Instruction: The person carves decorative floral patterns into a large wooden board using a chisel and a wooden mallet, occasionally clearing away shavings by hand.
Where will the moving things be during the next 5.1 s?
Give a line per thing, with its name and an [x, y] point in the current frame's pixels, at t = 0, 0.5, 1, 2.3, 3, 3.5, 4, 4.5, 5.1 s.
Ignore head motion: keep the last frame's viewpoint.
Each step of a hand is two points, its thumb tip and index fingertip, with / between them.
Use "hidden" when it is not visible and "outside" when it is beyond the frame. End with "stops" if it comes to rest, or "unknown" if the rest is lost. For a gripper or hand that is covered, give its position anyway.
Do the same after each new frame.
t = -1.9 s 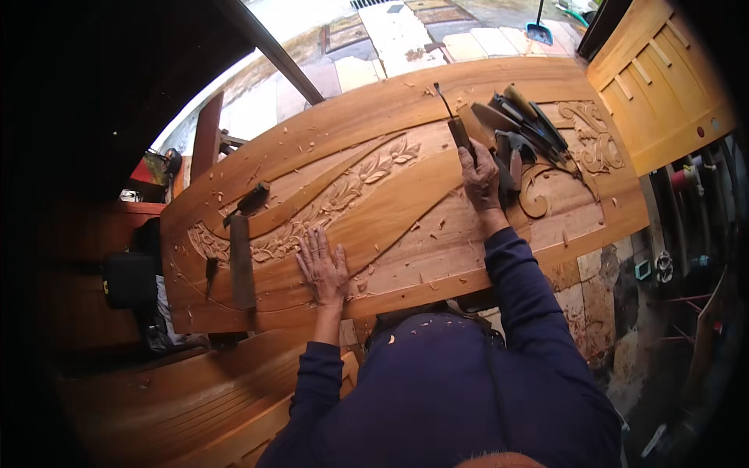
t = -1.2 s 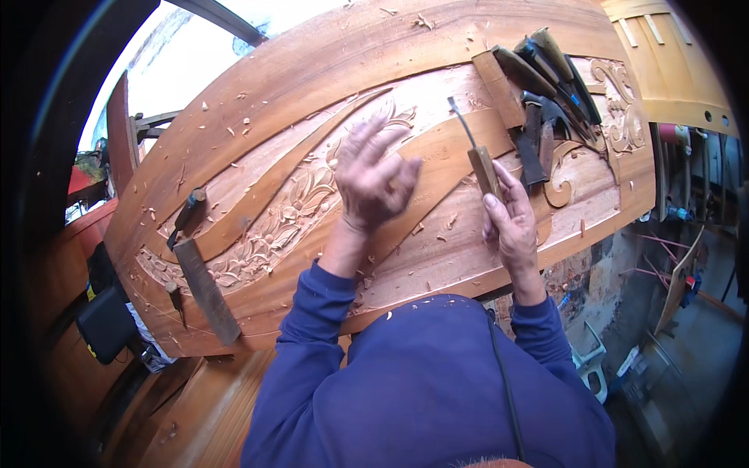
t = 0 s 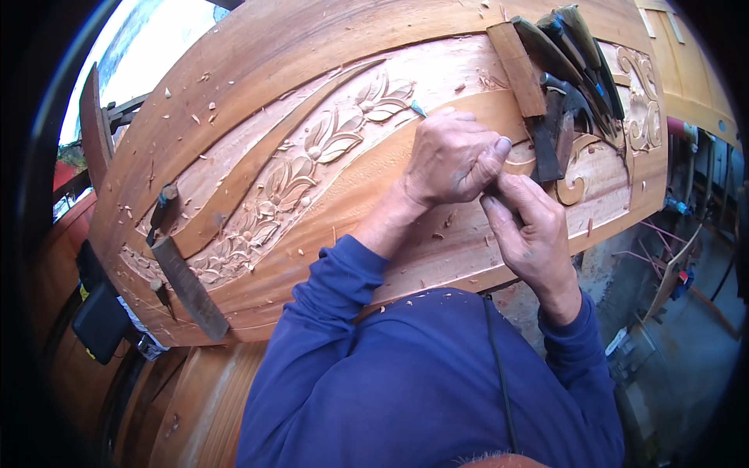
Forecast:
bent gouge with wooden handle: [470, 158] [472, 164] [466, 179] [431, 195] [463, 184] [482, 160] [479, 174] [492, 149] [468, 182]
left hand: [509, 145]/[478, 162] [498, 139]/[477, 160] [497, 167]/[475, 174] [463, 182]/[450, 184] [474, 142]/[467, 158] [488, 127]/[479, 142] [491, 131]/[475, 156] [495, 114]/[486, 133] [482, 139]/[470, 159]
right hand: [492, 201]/[489, 174] [483, 198]/[482, 168] [479, 221]/[482, 189] [458, 238]/[461, 196] [465, 207]/[467, 170] [497, 188]/[490, 151] [485, 196]/[481, 160] [503, 171]/[495, 140] [470, 202]/[472, 165]

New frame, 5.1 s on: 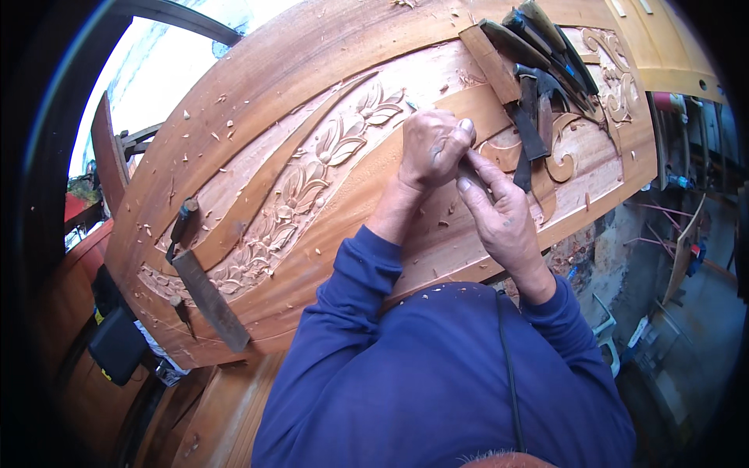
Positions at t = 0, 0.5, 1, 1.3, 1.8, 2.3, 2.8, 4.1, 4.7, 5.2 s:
bent gouge with wooden handle: [461, 166] [457, 156] [468, 164] [462, 153] [478, 154] [478, 147] [482, 116] [553, 169] [580, 156] [423, 224]
left hand: [467, 126]/[460, 148] [464, 123]/[457, 141] [477, 128]/[454, 146] [468, 116]/[455, 138] [490, 129]/[472, 139] [482, 109]/[468, 136] [520, 140]/[516, 83] [366, 246]/[346, 219] [327, 250]/[313, 237] [221, 295]/[196, 300]
right hand: [465, 182]/[462, 151] [459, 177]/[458, 146] [465, 178]/[466, 149] [464, 170]/[462, 139] [478, 177]/[478, 147] [488, 164]/[480, 137] [515, 133]/[503, 107] [542, 197]/[551, 186] [566, 184]/[570, 173] [452, 248]/[452, 238]

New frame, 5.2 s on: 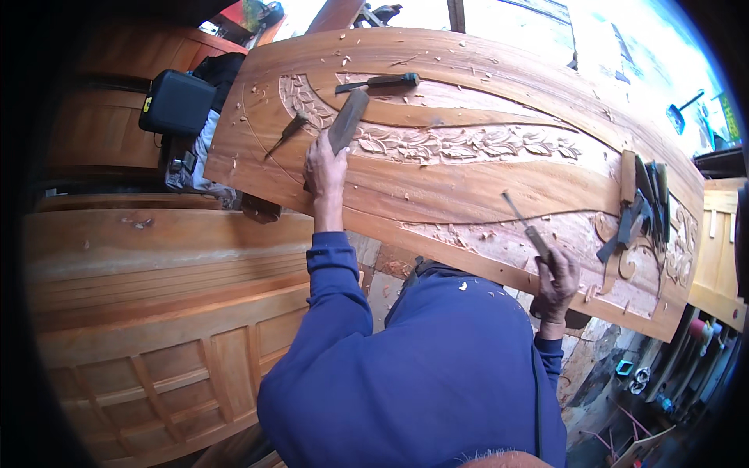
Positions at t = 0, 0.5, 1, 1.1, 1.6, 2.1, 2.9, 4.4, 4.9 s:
bent gouge with wooden handle: [532, 235] [452, 209] [471, 222] stops
flat chisel with taped dark handle: [380, 83] [380, 83] [413, 70] [462, 79] [651, 167] [605, 141] [610, 139] [612, 144] [613, 149]
dark flat wooden mallet block: [341, 131] [310, 124] [305, 137] stops
left hand: [346, 148]/[326, 130] [317, 130]/[301, 117] [413, 78]/[413, 68] [459, 88]/[468, 76] [582, 110]/[580, 104] [607, 75]/[617, 77] [616, 86]/[621, 83] [608, 72]/[612, 73] [604, 70]/[612, 76]
right hand: [543, 261]/[554, 248] [472, 222]/[475, 191] [538, 228]/[562, 209] [548, 214]/[567, 197] [673, 157]/[656, 145] [627, 107]/[614, 99] [626, 105]/[616, 103] [623, 105]/[616, 108] [633, 109]/[623, 111]

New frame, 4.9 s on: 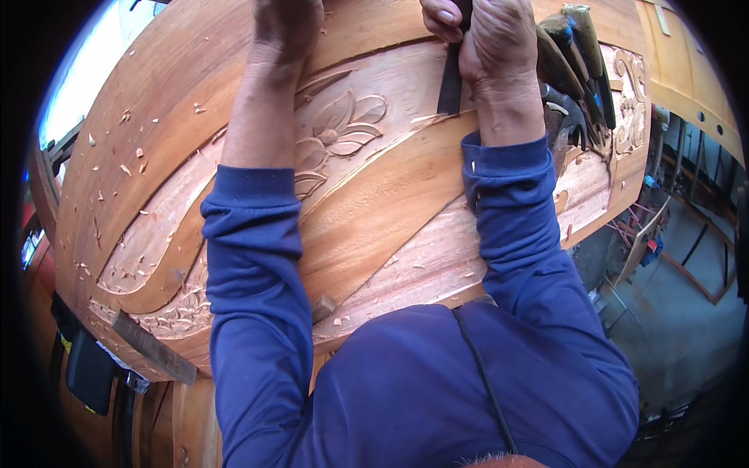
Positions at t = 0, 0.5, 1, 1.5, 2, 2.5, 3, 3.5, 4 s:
flat chisel with taped dark handle: [454, 44] [568, 179] [551, 183] [578, 178] [594, 237] [562, 134] [441, 38] [391, 52] [329, 73]
wide chisel with square wooden handle: [514, 81] [514, 81] [514, 81] [514, 81] [544, 84] [540, 74] stops
bunch of dark-handled chisels: [578, 64] [578, 64] [578, 64] [578, 64] [590, 74] stops
right hand: outside [638, 284]/[578, 157] [594, 299]/[534, 153] [668, 203]/[626, 113] [631, 219]/[622, 183] [624, 94]/[588, 68] outside outside outside

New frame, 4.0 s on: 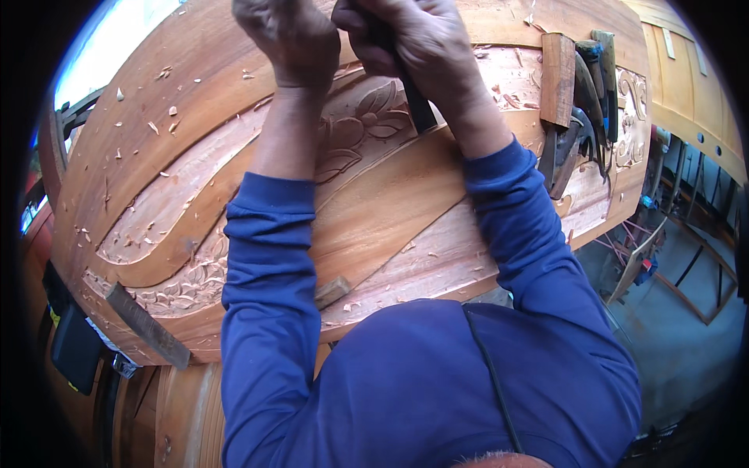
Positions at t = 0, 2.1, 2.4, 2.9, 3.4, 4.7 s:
flat chisel with taped dark handle: [396, 56] [407, 70] [364, 75] [460, 56] [481, 39] [398, 81]
left hand: outside outside outside outside [397, 154]/[408, 143] outside

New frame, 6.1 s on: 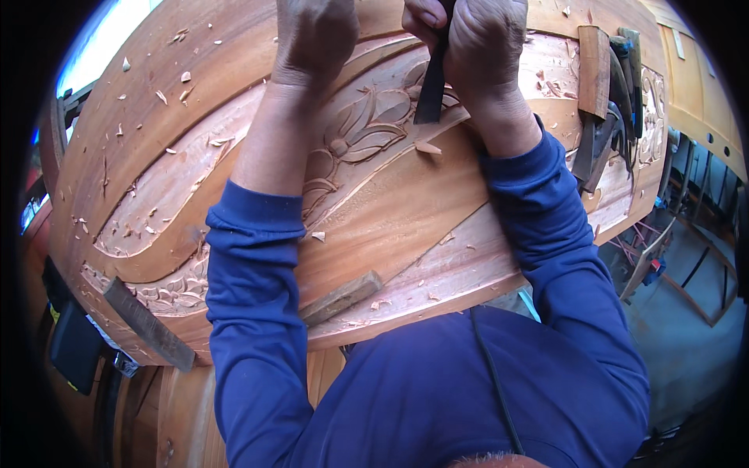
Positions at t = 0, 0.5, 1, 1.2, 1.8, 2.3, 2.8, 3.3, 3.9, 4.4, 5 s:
flat chisel with taped dark handle: [439, 56] [416, 70] [393, 78] [385, 77] [460, 57] [417, 65] [529, 83] [417, 68] [386, 79] [415, 76] [378, 94]
right hand: outside outside outside outside outside outside [610, 9]/outside outside outside outside outside

